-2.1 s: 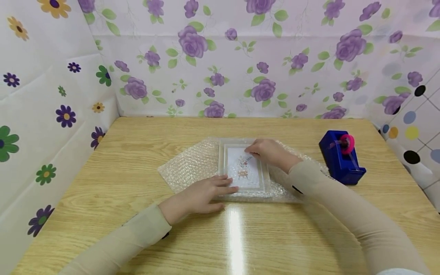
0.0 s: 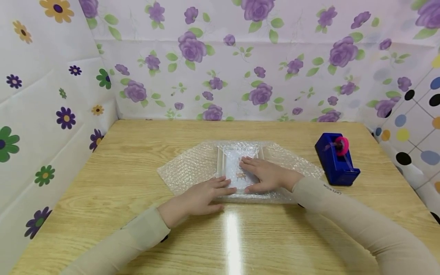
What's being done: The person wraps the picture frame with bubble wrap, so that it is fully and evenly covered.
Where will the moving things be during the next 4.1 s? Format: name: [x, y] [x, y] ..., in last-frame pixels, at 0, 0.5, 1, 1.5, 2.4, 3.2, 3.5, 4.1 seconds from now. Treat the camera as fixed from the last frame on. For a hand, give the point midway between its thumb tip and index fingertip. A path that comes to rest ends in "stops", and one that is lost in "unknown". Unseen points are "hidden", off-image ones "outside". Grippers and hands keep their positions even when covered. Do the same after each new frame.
left hand: [228, 197] [222, 195] [191, 171] [168, 164] [162, 173] [177, 183] [185, 185] [193, 184]

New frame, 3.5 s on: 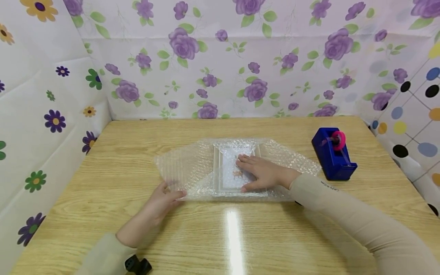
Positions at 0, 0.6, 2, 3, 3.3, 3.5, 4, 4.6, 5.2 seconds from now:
clear bubble wrap sheet: [236, 170] [237, 169] [238, 170] [247, 169] [248, 169] stops
left hand: [181, 186] [189, 184] [206, 184] [210, 191] [212, 187] [210, 183] [210, 184] [214, 180] [214, 178]

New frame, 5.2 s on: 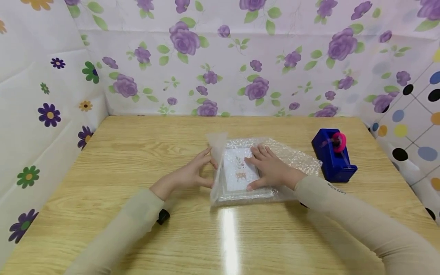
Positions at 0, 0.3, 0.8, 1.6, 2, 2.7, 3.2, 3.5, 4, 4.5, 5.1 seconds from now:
left hand: [213, 177] [212, 176] [215, 176] [220, 165] [222, 166] [225, 168] [229, 171] [229, 171] unknown
right hand: [243, 172] [242, 172] [245, 171] [246, 170] [245, 167] [251, 165] [250, 166] [250, 165] [244, 166] [237, 170] [230, 175]

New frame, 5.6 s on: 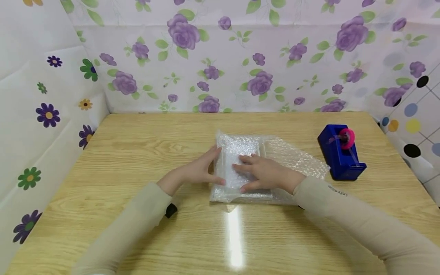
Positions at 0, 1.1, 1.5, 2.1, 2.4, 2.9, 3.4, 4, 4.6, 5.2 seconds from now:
left hand: [221, 163] [224, 184] [223, 186] [227, 174] [231, 174] stops
right hand: [234, 177] [234, 177] [234, 178] [234, 178] [236, 175] [238, 176] [242, 175] [270, 155] [301, 161] [310, 166]

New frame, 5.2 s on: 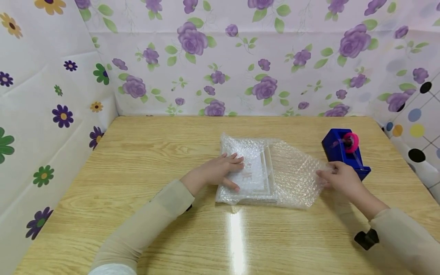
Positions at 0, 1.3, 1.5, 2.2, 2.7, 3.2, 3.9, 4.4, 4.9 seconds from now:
clear bubble wrap sheet: [258, 172] [257, 171] [256, 170] [251, 171] stops
right hand: [315, 168] [301, 155] [294, 154] [267, 154] [256, 159] [252, 164] [250, 173] [251, 177] [251, 177]

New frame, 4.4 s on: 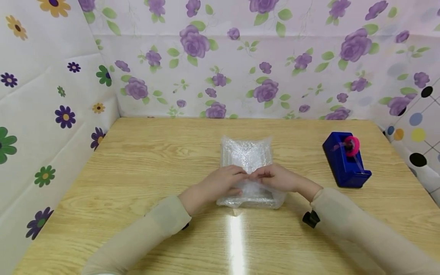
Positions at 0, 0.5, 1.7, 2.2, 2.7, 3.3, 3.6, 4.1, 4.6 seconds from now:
clear bubble wrap sheet: [248, 173] [249, 173] [247, 172] [248, 172] [245, 169] [246, 167] [245, 167] [247, 164] [247, 163]
right hand: [252, 179] [252, 179] [275, 201] [272, 205] [267, 207] [268, 208] [266, 209] [265, 205] [311, 175]

